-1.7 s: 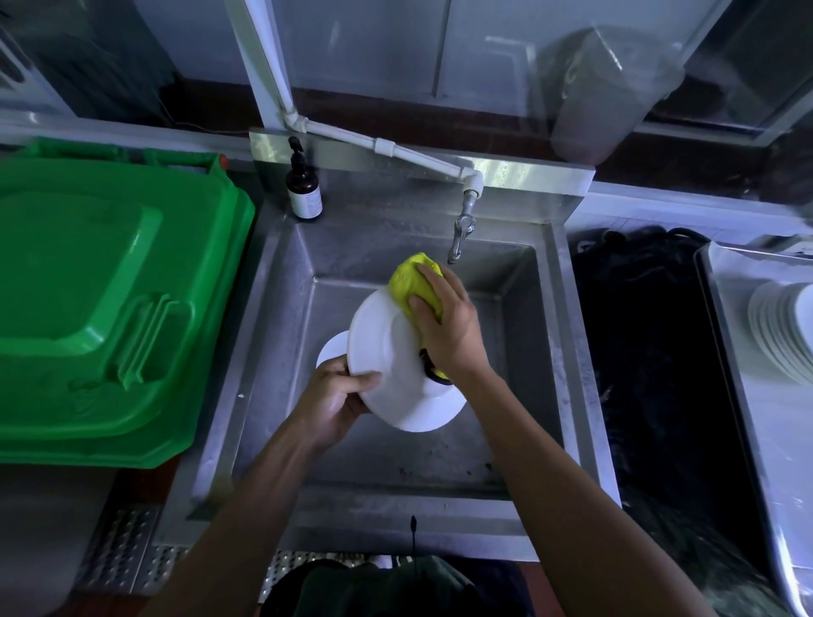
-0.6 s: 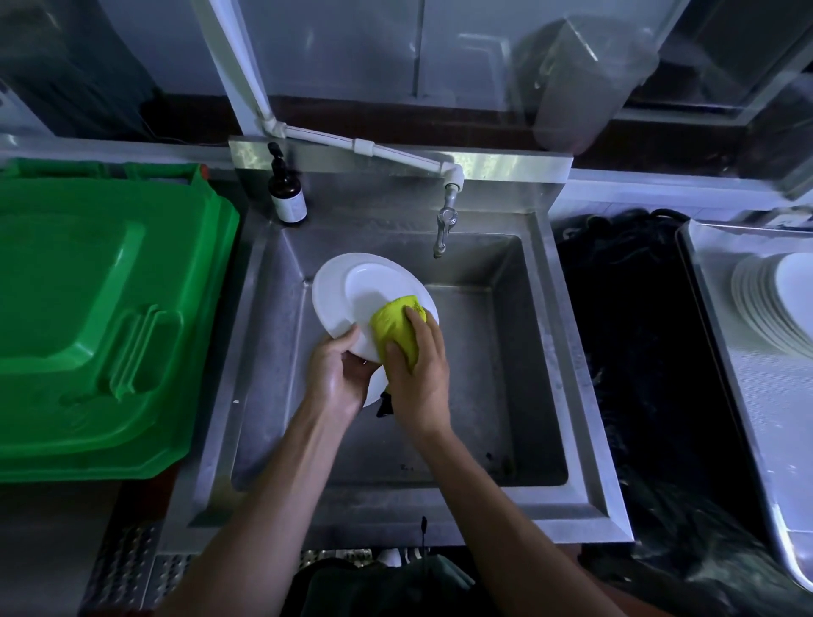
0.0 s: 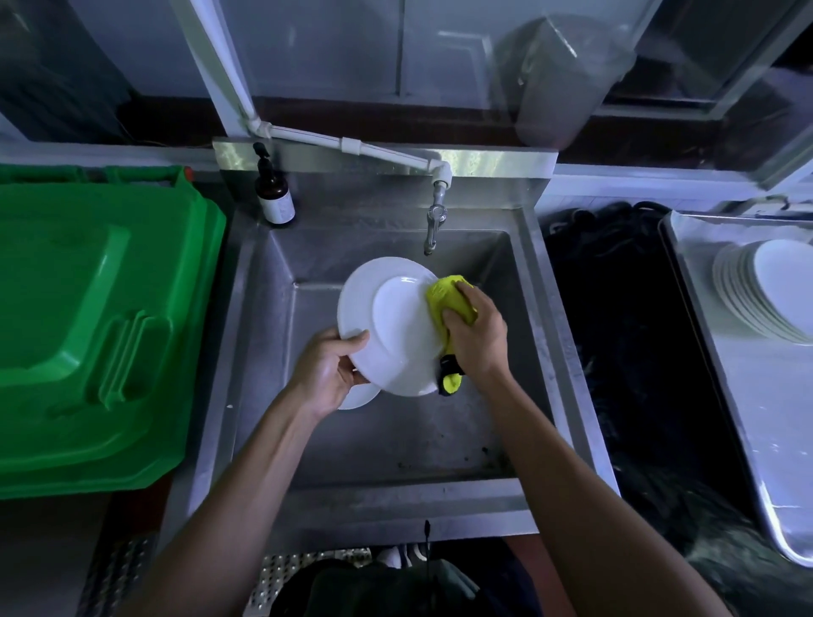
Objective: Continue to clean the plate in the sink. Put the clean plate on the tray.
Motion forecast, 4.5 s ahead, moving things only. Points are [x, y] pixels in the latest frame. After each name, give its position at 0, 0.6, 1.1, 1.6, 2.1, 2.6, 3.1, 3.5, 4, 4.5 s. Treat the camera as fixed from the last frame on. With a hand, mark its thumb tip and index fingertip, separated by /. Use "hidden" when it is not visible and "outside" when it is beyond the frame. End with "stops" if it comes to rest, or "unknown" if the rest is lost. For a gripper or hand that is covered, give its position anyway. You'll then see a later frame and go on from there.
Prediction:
white round plate: [395, 326] [432, 361] [489, 320] [694, 261] outside [803, 295] [790, 301] [793, 293] stops
yellow and black cleaning cloth: [448, 305] [446, 303] [549, 313] [761, 322] outside outside outside outside [803, 352] [524, 304]
left hand: [369, 337]/[377, 327] [421, 364]/[427, 355] [494, 329]/[490, 333] [692, 276]/[708, 277] outside outside outside outside [717, 332]/[710, 333] [443, 348]/[447, 335]
right hand: [448, 314]/[457, 284] [448, 322]/[453, 283] [547, 329]/[551, 292] [754, 342]/[765, 305] outside outside outside outside [791, 367]/[805, 339] [528, 326]/[523, 292]

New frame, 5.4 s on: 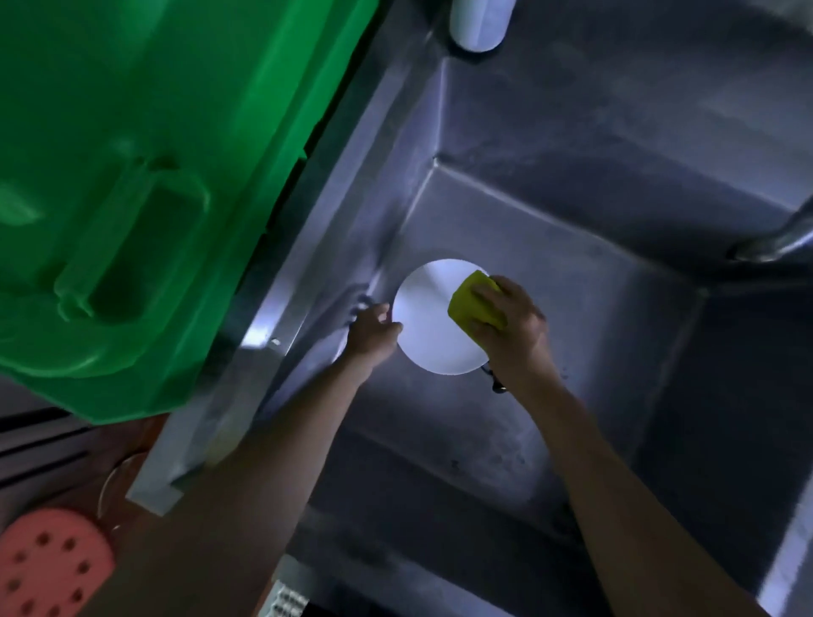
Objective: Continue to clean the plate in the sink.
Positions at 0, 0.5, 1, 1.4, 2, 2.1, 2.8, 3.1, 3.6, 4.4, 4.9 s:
white round plate: [446, 317] [447, 319] [462, 328] [480, 358] [587, 424] [606, 435] [612, 462] [597, 426] [605, 391] [566, 392] [587, 476]
yellow and black cleaning cloth: [475, 304] [487, 312] [505, 359] [537, 375] [546, 430] [552, 438] [670, 326] [725, 351] [624, 459] [609, 465] [732, 394]
left hand: [398, 326]/[397, 314] [404, 325]/[406, 317] [431, 345]/[427, 320] [450, 380]/[454, 335] [510, 487]/[545, 426] [520, 514]/[552, 439] [532, 539]/[561, 425] [527, 533]/[551, 421] [545, 484]/[554, 405] [479, 491]/[510, 417] [507, 571]/[542, 468]
right hand: [467, 321]/[473, 292] [491, 330]/[487, 298] [507, 379]/[505, 346] [532, 396]/[539, 357] [563, 476]/[565, 408] [558, 503]/[570, 436] [679, 387]/[702, 313] [718, 419]/[754, 348] [608, 508]/[661, 446] [605, 526]/[644, 458] [730, 469]/[780, 377]

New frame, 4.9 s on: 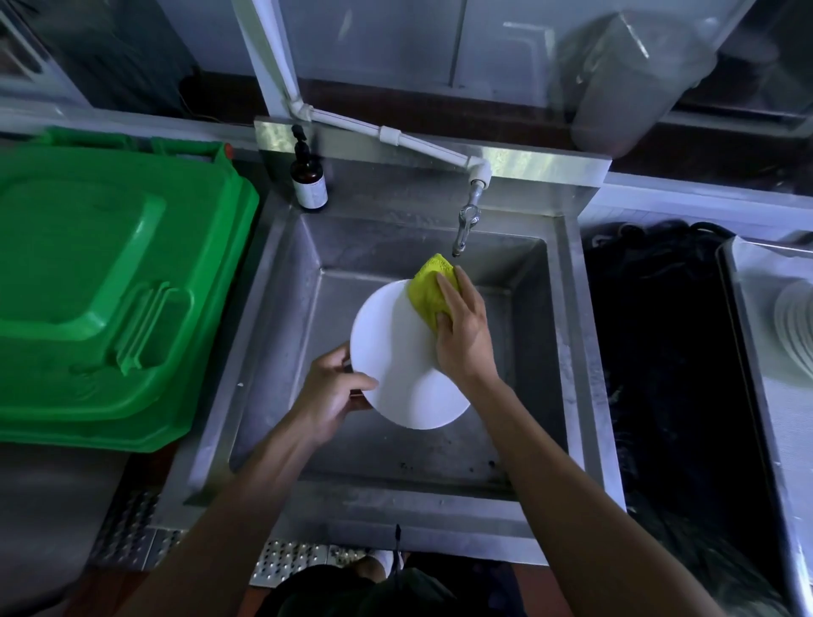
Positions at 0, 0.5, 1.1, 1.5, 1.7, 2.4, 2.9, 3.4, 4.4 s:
white round plate: [412, 355] [416, 349] [404, 344] [388, 356] [380, 344] [381, 326] [379, 333] [391, 337] [395, 345]
yellow and black cleaning cloth: [432, 289] [375, 302] [347, 316] [395, 290] [416, 310] [371, 351] [433, 339] [447, 319] [428, 322]
left hand: [374, 388]/[382, 349] [375, 381]/[385, 347] [360, 383]/[368, 357] [356, 388]/[359, 348] [351, 383]/[353, 345] [355, 379]/[355, 341] [346, 379]/[349, 346] [342, 360]/[357, 329] [352, 337]/[395, 312]
right hand: [449, 318]/[442, 276] [391, 332]/[379, 294] [363, 340]/[356, 310] [412, 314]/[407, 282] [429, 337]/[426, 302] [384, 384]/[386, 344] [426, 355]/[455, 321] [438, 335]/[465, 299] [445, 340]/[441, 308]

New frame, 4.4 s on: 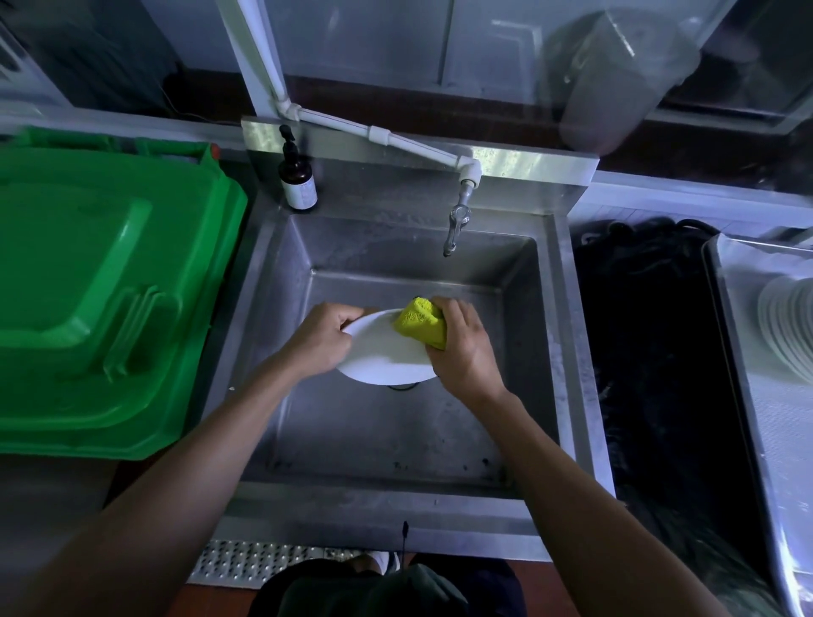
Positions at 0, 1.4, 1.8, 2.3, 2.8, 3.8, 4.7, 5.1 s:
white round plate: [387, 347] [381, 333] [380, 322] [379, 319] [381, 314] [395, 353] [388, 332] [381, 323]
yellow and black cleaning cloth: [420, 323] [415, 344] [399, 332] [387, 339] [430, 316] [387, 287] [415, 275] [402, 313]
left hand: [344, 339]/[387, 314] [375, 338]/[373, 326] [367, 339]/[370, 322] [362, 333]/[367, 317] [360, 339]/[367, 321] [375, 366]/[384, 347] [365, 355]/[374, 331] [371, 343]/[375, 324]
right hand: [437, 341]/[433, 309] [408, 363]/[430, 319] [400, 350]/[418, 309] [388, 360]/[398, 326] [430, 335]/[441, 301] [402, 314]/[392, 274] [417, 286]/[423, 256] [409, 330]/[411, 296]

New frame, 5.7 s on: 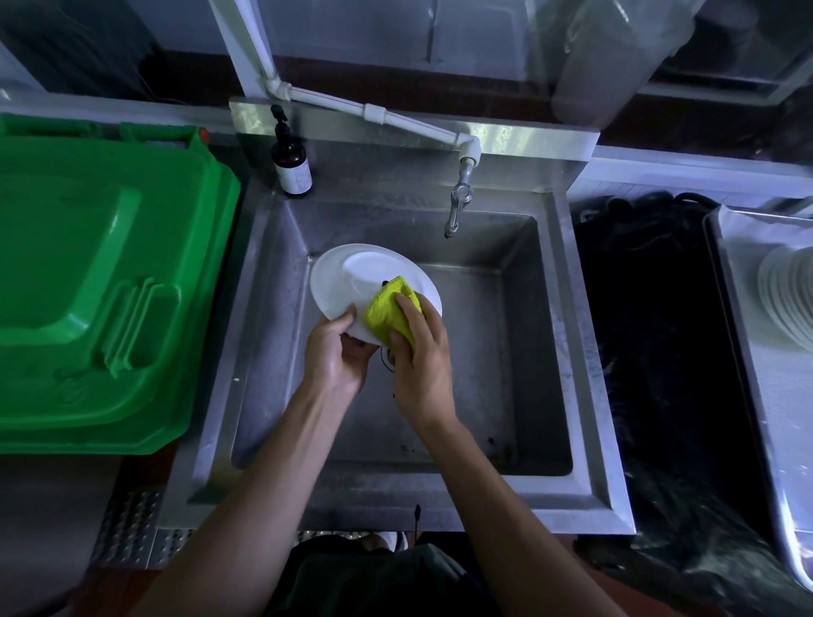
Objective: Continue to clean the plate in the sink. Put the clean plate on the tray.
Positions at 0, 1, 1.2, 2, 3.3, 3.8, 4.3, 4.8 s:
white round plate: [375, 294] [429, 305] [443, 316] [594, 264] outside outside stops
yellow and black cleaning cloth: [391, 312] [483, 265] [485, 269] [613, 314] outside outside outside [648, 404]
left hand: [356, 312]/[365, 300] [402, 324]/[407, 313] [426, 335]/[430, 323] [544, 286]/[543, 299] outside outside outside [625, 360]/[624, 353]
right hand: [400, 334]/[401, 296] [491, 280]/[497, 247] [493, 284]/[500, 247] [633, 342]/[631, 298] outside outside outside [679, 436]/[659, 387]

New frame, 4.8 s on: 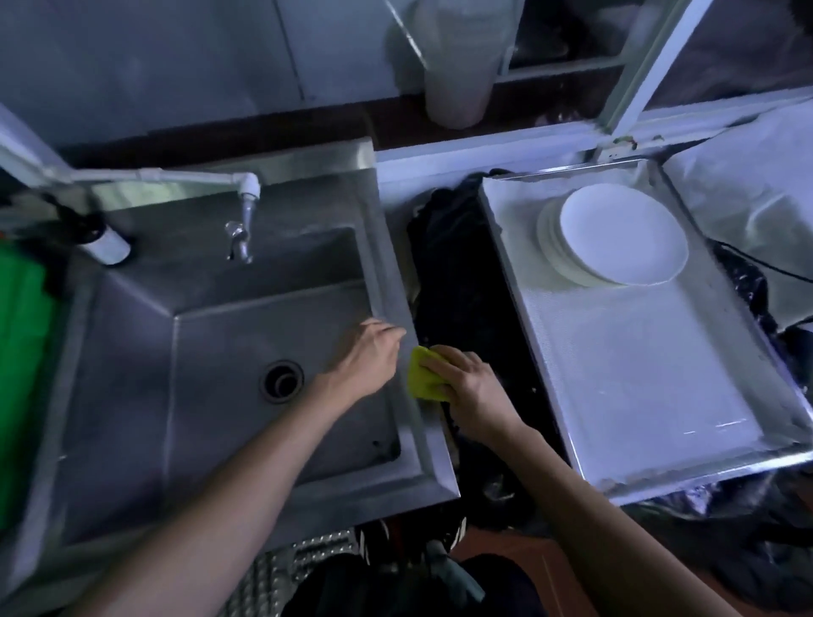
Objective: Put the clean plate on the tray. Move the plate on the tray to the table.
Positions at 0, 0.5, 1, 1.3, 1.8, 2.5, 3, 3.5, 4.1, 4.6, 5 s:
yellow and black cleaning cloth: [428, 374] [397, 430] [418, 424] [418, 424] [418, 424] [418, 424] [418, 424] [418, 424] [418, 424] [418, 424] hidden
stack of white plates: [612, 237] [612, 237] [612, 237] [612, 237] [612, 237] [604, 245] [607, 255] [608, 279] [653, 331] [810, 530] outside
left hand: [392, 341]/[400, 334] [356, 394]/[360, 382] [393, 359]/[401, 343] [488, 295]/[492, 274] [583, 228]/[564, 204] [583, 226]/[573, 194] [595, 234]/[576, 201] [589, 259]/[572, 225] [640, 306]/[623, 257] [804, 487]/outside outside
right hand: [448, 397]/[423, 357] [420, 447]/[386, 415] [449, 386]/[458, 353] [588, 308]/[615, 278] [662, 244]/[683, 224] [657, 231]/[671, 201] [656, 248]/[674, 214] [663, 263]/[673, 234] [712, 328]/[726, 301] outside outside

